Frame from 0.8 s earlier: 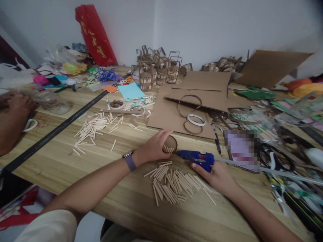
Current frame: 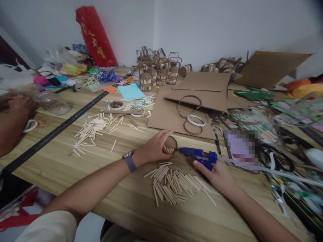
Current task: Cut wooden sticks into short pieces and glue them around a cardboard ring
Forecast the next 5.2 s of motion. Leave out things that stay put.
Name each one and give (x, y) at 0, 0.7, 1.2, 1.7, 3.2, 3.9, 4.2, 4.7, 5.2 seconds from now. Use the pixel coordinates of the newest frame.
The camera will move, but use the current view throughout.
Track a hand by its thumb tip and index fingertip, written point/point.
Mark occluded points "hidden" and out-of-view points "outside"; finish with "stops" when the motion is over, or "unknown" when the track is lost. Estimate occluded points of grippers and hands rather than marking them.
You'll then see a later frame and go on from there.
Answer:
blue hot glue gun: (203, 157) (200, 143) stops
short wooden stick: (202, 183) (202, 183) (200, 182) (195, 176) (176, 148) stops
right hand: (193, 161)/(192, 161) (195, 164)/(196, 166) (206, 184)/(208, 187) (199, 180)/(196, 183) (175, 151)/(176, 154) (175, 151)/(175, 153) (176, 152)/(173, 151) (176, 152)/(174, 153) (177, 152)/(175, 153)

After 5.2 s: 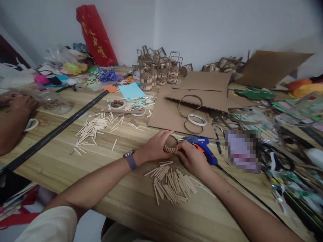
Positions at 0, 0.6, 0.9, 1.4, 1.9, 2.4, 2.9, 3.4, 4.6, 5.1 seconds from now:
blue hot glue gun: (201, 143) (201, 143) (201, 143) (199, 142) (201, 139) (207, 149) (203, 155) (201, 157) (200, 158) (202, 156)
right hand: (177, 151)/(176, 153) (177, 151)/(175, 152) (179, 151)/(177, 147) (201, 150)/(205, 149) (203, 150)/(204, 149) (199, 157)/(197, 159) (195, 162)/(196, 166) (192, 163)/(188, 161) (192, 163)/(186, 162) (192, 161)/(189, 159)

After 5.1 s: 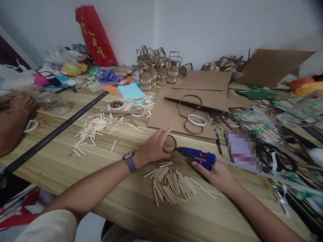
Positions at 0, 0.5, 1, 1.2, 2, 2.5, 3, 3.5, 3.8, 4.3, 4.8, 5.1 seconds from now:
blue hot glue gun: (202, 157) (208, 144) (203, 144) (203, 144) (203, 144) (203, 144) (203, 144) (203, 144) (203, 144) (199, 141) (202, 144) (203, 142)
short wooden stick: (195, 182) (195, 182) (195, 182) (194, 181) (181, 153) (175, 149) (174, 149) (174, 149) (174, 149) (174, 149) hidden hidden
right hand: (192, 161)/(189, 160) (200, 150)/(201, 153) (197, 174)/(200, 180) (196, 179)/(193, 181) (181, 153)/(182, 155) (176, 151)/(175, 152) (175, 150)/(174, 151) (176, 150)/(174, 151) (175, 150)/(174, 150) (199, 145)/(198, 149) (205, 153)/(206, 151) (206, 154)/(207, 150)

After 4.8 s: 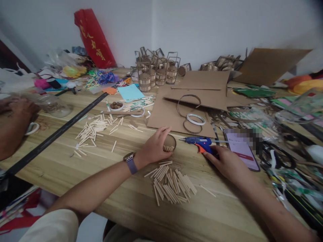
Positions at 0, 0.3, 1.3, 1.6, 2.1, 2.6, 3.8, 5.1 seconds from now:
blue hot glue gun: (202, 143) (202, 141) (202, 158) (201, 158) (200, 159) (199, 159) (200, 143) (200, 144)
short wooden stick: (208, 191) (208, 191) (208, 191) (208, 191) (208, 191) (208, 191) (208, 191) (197, 179)
right hand: (204, 152)/(206, 150) (206, 152)/(207, 149) (192, 163)/(188, 163) (192, 163)/(188, 162) (191, 163)/(189, 166) (192, 163)/(190, 166) (207, 154)/(208, 150) (197, 176)/(194, 180)

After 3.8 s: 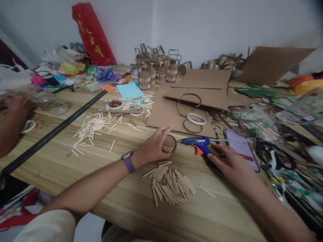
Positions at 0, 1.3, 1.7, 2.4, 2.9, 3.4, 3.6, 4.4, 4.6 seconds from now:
short wooden stick: (207, 192) (196, 180) (183, 154) (175, 150) stops
right hand: (207, 154)/(208, 150) (197, 176)/(193, 180) (183, 154)/(181, 156) (177, 150)/(173, 153) stops

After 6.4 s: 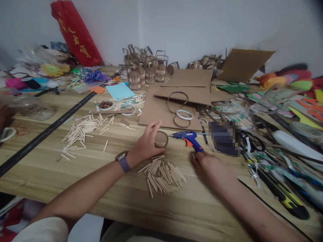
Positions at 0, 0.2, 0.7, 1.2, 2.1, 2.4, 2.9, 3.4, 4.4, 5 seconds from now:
blue hot glue gun: (189, 137) (189, 137) (189, 137) (189, 137) (199, 136) (195, 144) (191, 150) (189, 151) (188, 152) (193, 145)
short wooden stick: (194, 157) (183, 167) (181, 172) stops
right hand: (193, 159)/(195, 164) (186, 162)/(188, 169) (226, 140)/(220, 139) (190, 141)/(193, 143) (191, 145)/(192, 145) (184, 151)/(182, 149) (183, 157)/(180, 155) (181, 157)/(180, 156) (181, 157)/(181, 156) (184, 150)/(183, 150)

